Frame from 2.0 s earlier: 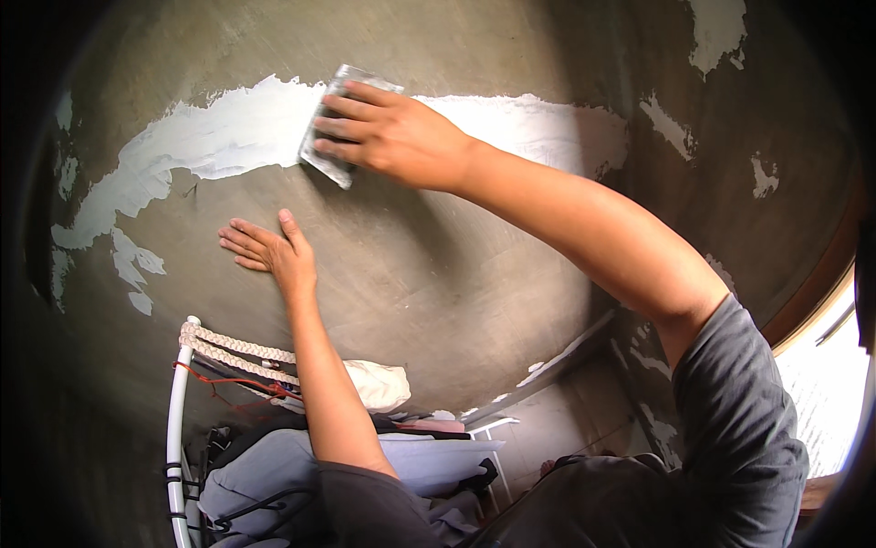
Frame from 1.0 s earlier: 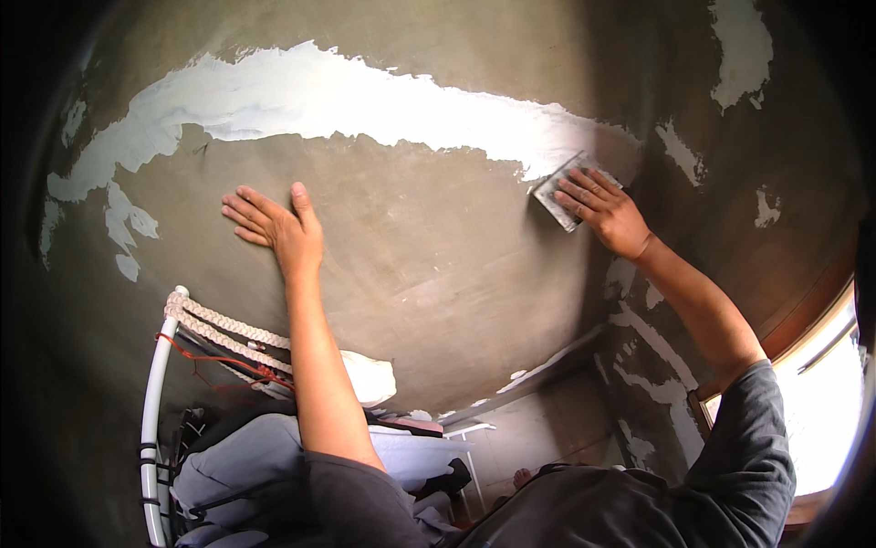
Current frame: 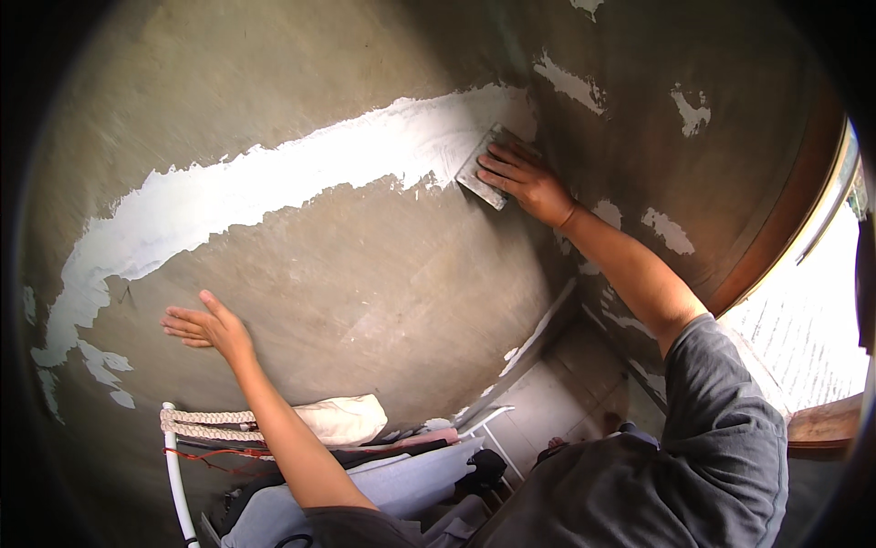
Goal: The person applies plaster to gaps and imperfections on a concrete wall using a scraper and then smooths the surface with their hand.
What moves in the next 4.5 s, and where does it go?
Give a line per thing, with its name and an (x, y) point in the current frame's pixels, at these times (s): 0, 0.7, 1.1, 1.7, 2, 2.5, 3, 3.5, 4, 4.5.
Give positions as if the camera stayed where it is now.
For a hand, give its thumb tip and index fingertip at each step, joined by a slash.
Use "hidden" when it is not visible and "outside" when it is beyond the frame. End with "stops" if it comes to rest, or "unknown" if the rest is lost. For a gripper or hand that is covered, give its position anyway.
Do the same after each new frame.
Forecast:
flat rectangular metal scraper: (494, 166) (487, 122) (513, 201) (509, 132) (514, 161) (479, 155) (456, 165) (452, 241) (618, 341) (575, 307)
right hand: (511, 182)/(480, 172) (513, 137)/(485, 115) (534, 214)/(509, 196) (519, 160)/(509, 132) (519, 182)/(510, 154) (498, 184)/(484, 150) (486, 197)/(462, 165) (477, 253)/(447, 236) (622, 342)/(627, 341) (578, 311)/(583, 305)

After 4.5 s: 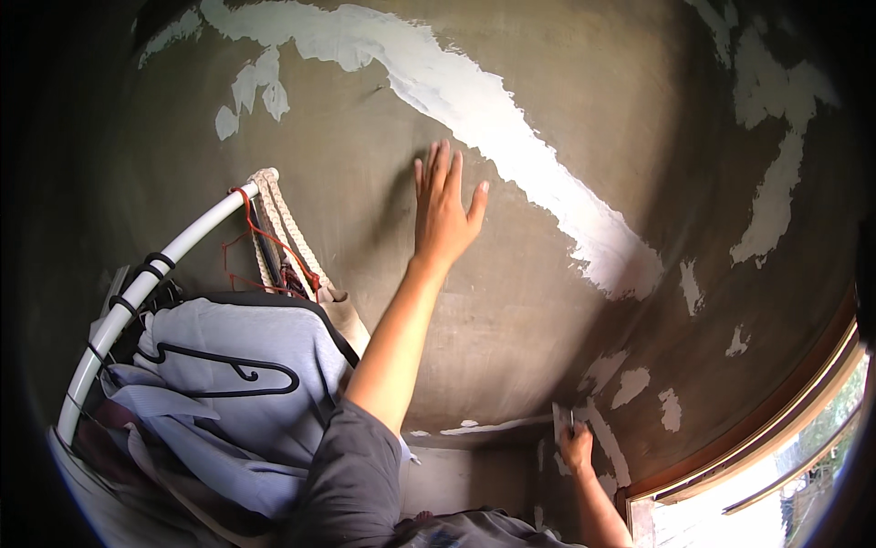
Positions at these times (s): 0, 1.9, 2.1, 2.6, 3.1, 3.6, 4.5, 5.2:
flat rectangular metal scraper: (564, 422) (426, 86) (449, 113) (443, 90) (457, 120) (467, 120) (470, 113) (449, 126)
left hand: (484, 188)/(460, 157) (460, 460)/(457, 463) (463, 465)/(460, 469) (460, 462)/(455, 466) (467, 467)/(461, 471) (456, 469)/(451, 474) stops
right hand: (564, 426)/(569, 425) (442, 94)/(421, 89) (462, 124)/(448, 117) (460, 101)/(432, 92) (473, 128)/(463, 126) (489, 129)/(463, 119) (478, 131)/(462, 115) (467, 142)/(461, 129)

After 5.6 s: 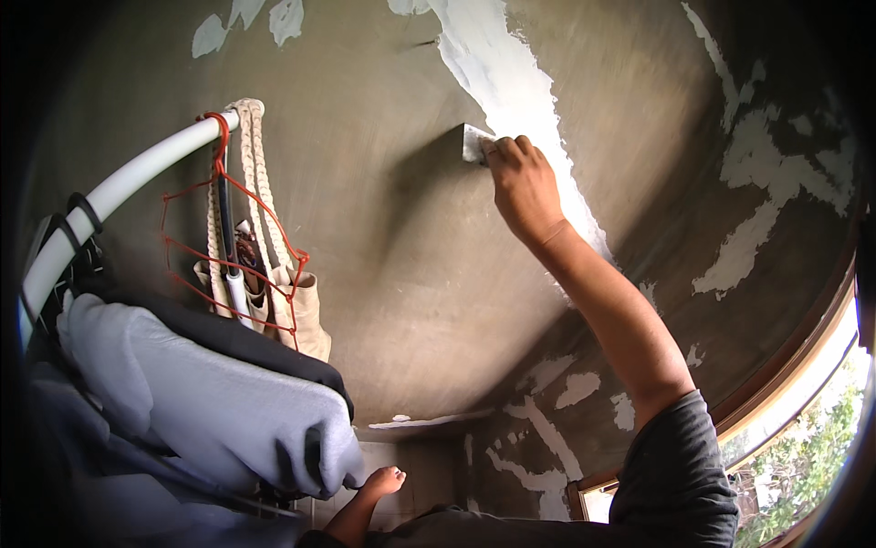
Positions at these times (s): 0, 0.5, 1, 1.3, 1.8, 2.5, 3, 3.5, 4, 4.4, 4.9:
flat rectangular metal scraper: (482, 145) (485, 145) (524, 17) (535, 63) (551, 172) (505, 499) (497, 520) (489, 512) (489, 505) (502, 409) (513, 225)
left hand: (403, 472)/(396, 476) (404, 474)/(397, 478) (399, 475)/(392, 478) (399, 473)/(391, 476) (410, 466)/(405, 466) (522, 219)/(502, 179) (506, 186)/(492, 141) (502, 192)/(503, 151) (499, 198)/(496, 160) (447, 145)/(415, 106) (424, 133)/(387, 97)
right hand: (499, 163)/(492, 146) (512, 154)/(496, 143) (544, 22)/(520, 11) (563, 70)/(540, 59) (584, 188)/(568, 168) (508, 497)/(509, 499) (499, 518)/(501, 522) (491, 510)/(494, 512) (490, 501)/(494, 501) (508, 408)/(510, 405) (527, 224)/(524, 230)

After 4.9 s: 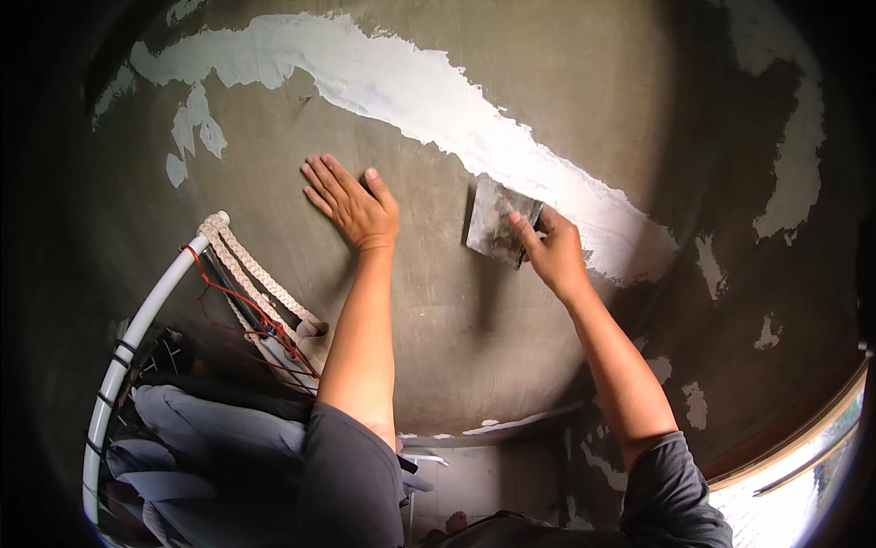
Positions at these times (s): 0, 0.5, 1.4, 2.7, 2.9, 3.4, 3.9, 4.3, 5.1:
flat rectangular metal scraper: (502, 222) (504, 199) (503, 172) (473, 146) (476, 124) (456, 116) (446, 105) (428, 100) (433, 91)
right hand: (515, 216)/(522, 221) (510, 186)/(535, 203) (506, 156)/(532, 163) (474, 127)/(491, 114) (471, 110)/(487, 97) (449, 105)/(464, 88) (436, 93)/(453, 79) (410, 85)/(423, 71) (432, 77)/(436, 61)

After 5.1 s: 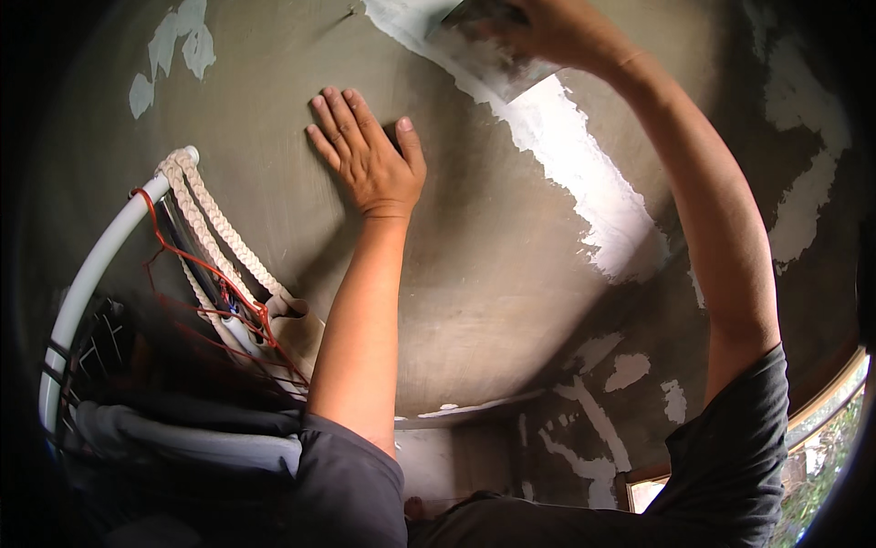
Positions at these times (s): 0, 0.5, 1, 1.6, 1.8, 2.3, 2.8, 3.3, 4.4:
flat rectangular metal scraper: (495, 47) (506, 77) (516, 115) (553, 401) (561, 468) (553, 480) (561, 464) (588, 441) (811, 281)
right hand: (503, 32)/(508, 18) (514, 62)/(522, 46) (517, 95)/(529, 81) (553, 396)/(562, 392) (568, 459)/(575, 455) (562, 473)/(564, 470) (572, 460)/(574, 457) (594, 449)/(593, 447) (815, 301)/(821, 286)

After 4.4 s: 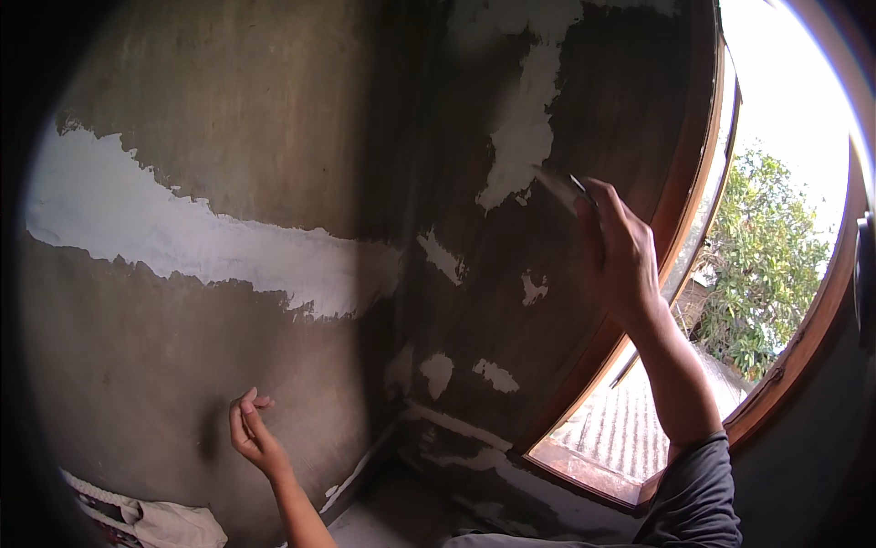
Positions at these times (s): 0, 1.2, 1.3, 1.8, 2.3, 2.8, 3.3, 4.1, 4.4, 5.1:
flat rectangular metal scraper: (564, 192) hidden hidden hidden (545, 90) (559, 58) (508, 128) (552, 83) (569, 83) hidden
left hand: (246, 403)/(256, 391) (224, 413)/(234, 406) (226, 411)/(235, 404) (229, 404)/(241, 400) (226, 407)/(237, 401) (226, 407)/(236, 401) (225, 408)/(236, 400) (224, 408)/(234, 400) (234, 405)/(244, 396) (224, 409)/(235, 398)
right hand: (583, 207)/(582, 187) (610, 11)/outside (606, 29)/(592, 13) outside (554, 107)/(544, 96) (571, 69)/(549, 50) (509, 148)/(499, 129) (535, 86)/(541, 72) (560, 76)/(554, 60) (514, 81)/(505, 67)

